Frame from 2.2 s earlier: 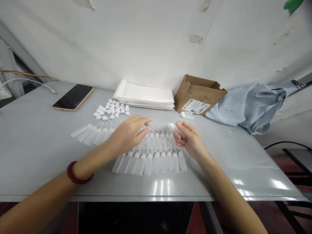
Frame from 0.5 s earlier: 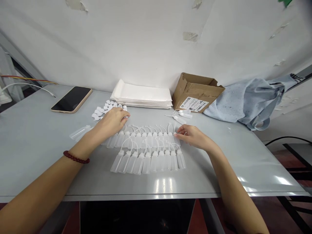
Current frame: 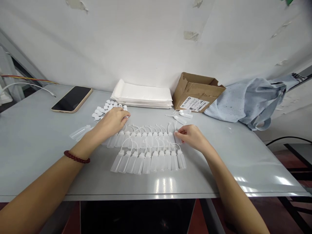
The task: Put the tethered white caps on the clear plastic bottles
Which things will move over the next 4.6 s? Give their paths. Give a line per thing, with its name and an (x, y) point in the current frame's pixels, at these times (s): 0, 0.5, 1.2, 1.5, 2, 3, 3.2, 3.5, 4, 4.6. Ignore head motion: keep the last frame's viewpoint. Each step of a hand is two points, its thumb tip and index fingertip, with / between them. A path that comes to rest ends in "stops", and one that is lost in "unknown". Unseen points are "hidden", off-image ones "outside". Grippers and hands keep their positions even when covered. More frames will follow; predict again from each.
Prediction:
clear plastic bottle with tether: (178, 138) (178, 126) (165, 134) (164, 136) (163, 137) (161, 140) (161, 139) (161, 140) (163, 140) (165, 144)
small white nozzle cap: (128, 116) (131, 116) (155, 130) (156, 132) (156, 135) (157, 137) (157, 135) (158, 137) (158, 139) (160, 142)
left hand: (126, 117)/(129, 117) (133, 117)/(133, 114) (158, 132)/(160, 131) (159, 135)/(159, 132) (157, 137)/(161, 136) (159, 139)/(160, 129) (160, 137)/(159, 133) (160, 139)/(160, 139) (160, 139)/(158, 144) (160, 142)/(161, 147)
right hand: (176, 133)/(178, 139) (179, 121)/(177, 123) (162, 137)/(161, 131) (162, 139)/(159, 134) (160, 141)/(159, 130) (161, 136)/(158, 140) (162, 135)/(159, 138) (163, 137)/(161, 137) (162, 139)/(162, 138) (164, 139)/(167, 140)

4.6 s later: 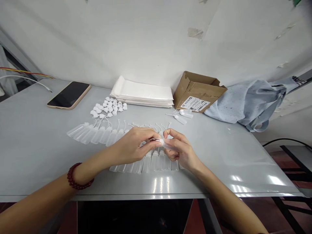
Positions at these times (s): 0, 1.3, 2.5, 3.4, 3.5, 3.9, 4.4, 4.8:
clear plastic bottle with tether: (166, 144) (165, 139) (184, 115) (188, 116) stops
small white nozzle cap: (161, 142) (161, 138) (179, 113) (183, 113) stops
small white nozzle cap: hidden hidden hidden (121, 110) (122, 110) (128, 105) (131, 103) (133, 105)
left hand: (161, 142)/(162, 147) (160, 139)/(160, 141) (130, 109)/(130, 102) (122, 110)/(119, 110) (123, 110)/(120, 110) (129, 107)/(126, 108) (132, 105)/(130, 106) (134, 108)/(132, 108)
right hand: (164, 139)/(168, 140) (165, 134)/(163, 142) (181, 116)/(179, 112) (179, 125)/(178, 126) (178, 128)/(177, 130) (172, 134)/(173, 133) (171, 137)/(171, 133) (173, 134)/(172, 132)

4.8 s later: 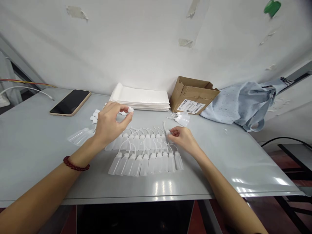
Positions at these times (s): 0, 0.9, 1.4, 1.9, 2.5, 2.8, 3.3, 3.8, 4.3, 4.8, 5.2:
clear plastic bottle with tether: (169, 137) (177, 125) (165, 136) (163, 139) (161, 141) stops
small white nozzle cap: (131, 110) (147, 126) (156, 136) (155, 138) (154, 140) stops
left hand: (131, 112)/(130, 113) (147, 129)/(146, 127) (155, 139)/(156, 138) (157, 140)/(156, 143) (152, 141)/(156, 141) (156, 139)/(156, 144) (156, 143)/(158, 139) (156, 141)/(157, 141) (158, 143)/(159, 142) (156, 144)/(158, 141) (157, 143)/(158, 143)
right hand: (170, 136)/(169, 134) (174, 125)/(175, 121) (163, 137)/(159, 133) (163, 140)/(155, 138) (158, 145)/(155, 139) (161, 143)/(154, 141) (161, 143)/(160, 136) (162, 141)/(159, 137) (162, 143)/(160, 140) stops

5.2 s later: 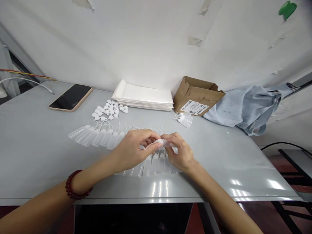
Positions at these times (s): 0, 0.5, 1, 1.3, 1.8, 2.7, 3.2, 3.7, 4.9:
clear plastic bottle with tether: (167, 144) (167, 144) (167, 144) (168, 143) (167, 143) (182, 123) stops
clear plastic bottle with tether: (182, 165) (182, 165) (182, 165) (182, 165) (182, 165) (182, 165) (182, 165) (182, 165) (187, 158)
small white nozzle cap: (160, 142) (161, 142) (160, 141) (160, 141) (160, 141) (177, 121) stops
left hand: (161, 145)/(162, 144) (164, 143)/(159, 149) (158, 143)/(159, 143) (161, 142)/(159, 144) (162, 142)/(161, 145) (150, 127)/(149, 123) (118, 114)/(118, 112) (118, 116)/(115, 117) (121, 116)/(117, 114)
right hand: (166, 144)/(164, 142) (167, 145)/(161, 145) (159, 148)/(164, 140) (160, 146)/(164, 140) (163, 146)/(159, 146) (180, 123)/(177, 120) (181, 125)/(181, 123) (183, 127)/(184, 128) (181, 155)/(189, 159)

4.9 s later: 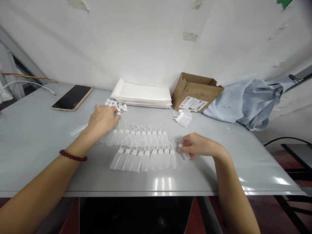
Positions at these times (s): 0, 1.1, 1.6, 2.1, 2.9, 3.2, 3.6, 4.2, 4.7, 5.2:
clear plastic bottle with tether: (184, 152) (162, 135) (162, 138) (163, 139) stops
small white nozzle cap: (118, 114) (154, 129) (154, 131) (154, 135) (156, 138) (156, 137) (156, 137) (156, 139) (157, 136) (156, 136)
left hand: (120, 114)/(117, 113) (156, 131)/(156, 130) (157, 131)/(157, 132) (156, 134)/(156, 138) (156, 141)/(162, 138) (157, 141)/(160, 138) (158, 141)/(160, 136) (158, 141)/(158, 139) (152, 134)/(157, 133) (157, 136)/(155, 139)
right hand: (180, 151)/(187, 154) (160, 139)/(157, 131) (157, 142)/(158, 132) (159, 143)/(156, 135) (161, 138)/(158, 138) (162, 138)/(160, 137) (161, 139)/(162, 137) (160, 142)/(160, 140) (161, 141)/(163, 137) (159, 142)/(159, 136)

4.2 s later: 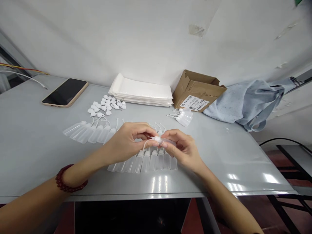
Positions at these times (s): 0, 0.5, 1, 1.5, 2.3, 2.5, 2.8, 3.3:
left hand: (160, 143)/(160, 140) (154, 135)/(159, 134) (159, 137)/(157, 140) (159, 141)/(158, 142) (160, 139)/(157, 143) (159, 140)/(154, 147) (159, 142)/(157, 144) (159, 142)/(158, 141)

